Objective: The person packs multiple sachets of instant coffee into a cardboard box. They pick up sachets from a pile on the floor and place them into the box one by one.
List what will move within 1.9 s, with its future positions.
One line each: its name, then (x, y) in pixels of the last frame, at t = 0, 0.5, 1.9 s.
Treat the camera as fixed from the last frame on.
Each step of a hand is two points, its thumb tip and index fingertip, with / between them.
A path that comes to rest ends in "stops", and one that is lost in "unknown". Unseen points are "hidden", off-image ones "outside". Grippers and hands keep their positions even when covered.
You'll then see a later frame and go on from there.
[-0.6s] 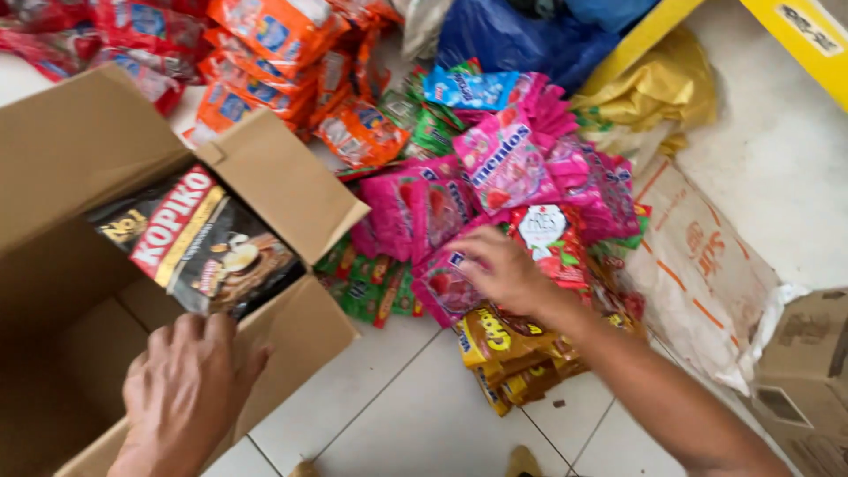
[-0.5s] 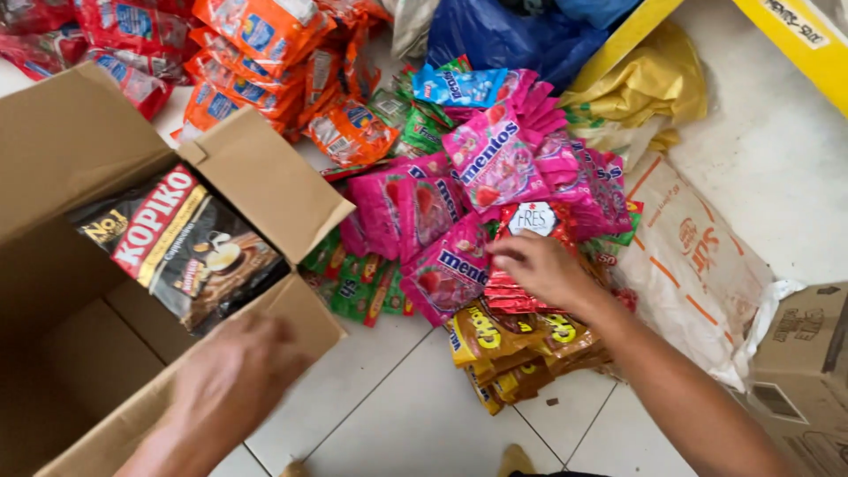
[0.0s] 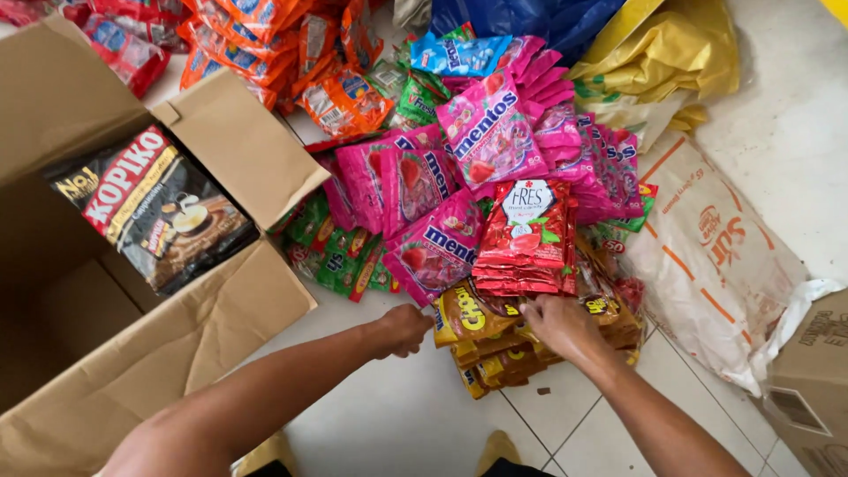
yellow-brown Choco sachet pack: (478, 313) (487, 315) (395, 400)
left hand: (433, 322)/(422, 338) (452, 314)/(453, 327) (361, 407)/(362, 416)
right hand: (519, 310)/(534, 317) (519, 308)/(528, 312) (457, 362)/(451, 368)

